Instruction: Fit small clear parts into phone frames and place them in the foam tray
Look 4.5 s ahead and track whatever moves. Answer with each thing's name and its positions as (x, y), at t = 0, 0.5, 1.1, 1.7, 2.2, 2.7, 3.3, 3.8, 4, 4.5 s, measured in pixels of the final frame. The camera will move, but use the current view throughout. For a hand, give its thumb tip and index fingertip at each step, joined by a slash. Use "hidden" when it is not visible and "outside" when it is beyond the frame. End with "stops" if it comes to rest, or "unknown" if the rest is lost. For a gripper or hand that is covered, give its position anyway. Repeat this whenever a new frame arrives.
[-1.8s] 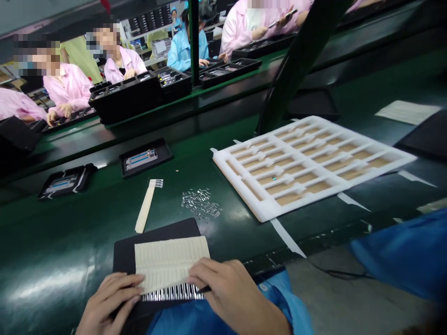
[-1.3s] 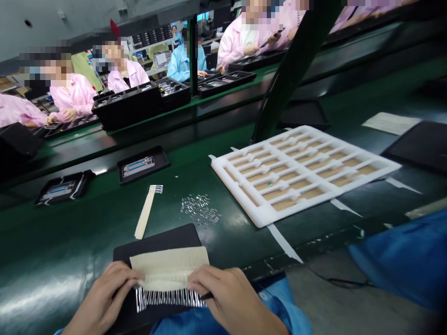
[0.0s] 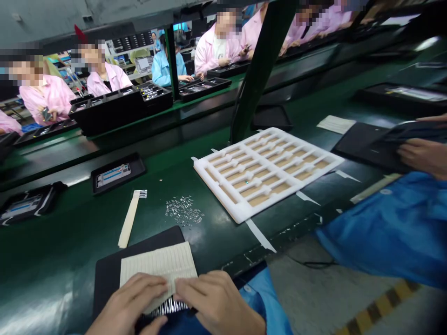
cream tape sheet with rows of small parts: (159, 274) (159, 275) (158, 269) (163, 276) (166, 276) (161, 279) (160, 280) (159, 282) (159, 280) (166, 282)
black tweezers: hidden hidden hidden hidden (210, 274) (212, 281) stops
left hand: (162, 313)/(168, 294) (163, 279)/(168, 290) (181, 296)/(188, 292) (175, 271)/(173, 283) (176, 272)/(177, 280) (150, 288)/(152, 294) (133, 307)/(138, 287) (118, 288)/(125, 286) (137, 307)/(145, 273) (165, 271)/(161, 283)
right hand: (177, 293)/(183, 302) (175, 284)/(178, 290) (197, 289)/(186, 293) (186, 271)/(182, 272) (190, 270)/(188, 276) (191, 274)/(189, 282) stops

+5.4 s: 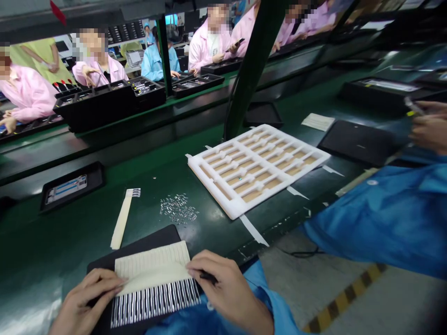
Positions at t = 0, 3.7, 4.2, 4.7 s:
cream tape sheet with rows of small parts: (154, 284) hidden hidden (93, 215)
black tweezers: (207, 276) hidden hidden (225, 267)

